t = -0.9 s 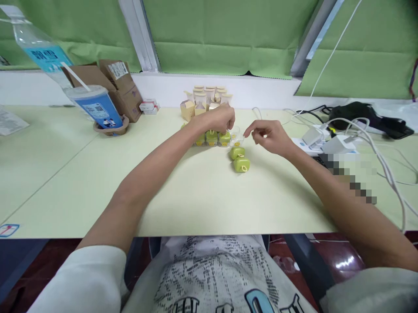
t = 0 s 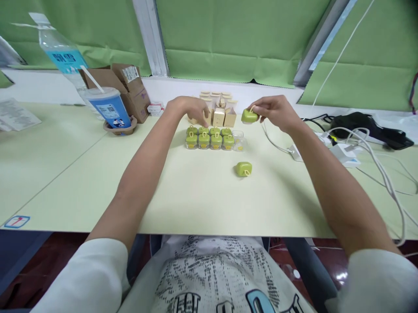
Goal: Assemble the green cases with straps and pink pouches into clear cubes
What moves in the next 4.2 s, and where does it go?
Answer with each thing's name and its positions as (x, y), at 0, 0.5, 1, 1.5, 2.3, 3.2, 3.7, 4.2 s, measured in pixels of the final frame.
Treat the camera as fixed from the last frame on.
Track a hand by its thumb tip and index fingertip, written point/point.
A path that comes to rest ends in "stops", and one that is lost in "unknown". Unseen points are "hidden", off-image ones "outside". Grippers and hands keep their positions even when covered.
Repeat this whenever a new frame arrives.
green case with yellow strap: (250, 116) (239, 128) (238, 131) (238, 132) stops
green case with yellow strap: (244, 169) (244, 169) (244, 169) (244, 169) (244, 169) (239, 133) (241, 136) (240, 140)
left hand: (209, 129)/(208, 119) (215, 138)/(218, 126) (215, 138)/(216, 128) (216, 138)/(217, 128) (214, 140)/(217, 128) (214, 125)/(212, 120) stops
right hand: (248, 112)/(248, 113) (236, 124)/(241, 124) (234, 127)/(240, 126) (233, 130)/(238, 128) (234, 138)/(236, 131) (238, 145)/(229, 138) (242, 143)/(236, 134) (242, 146)/(233, 138)

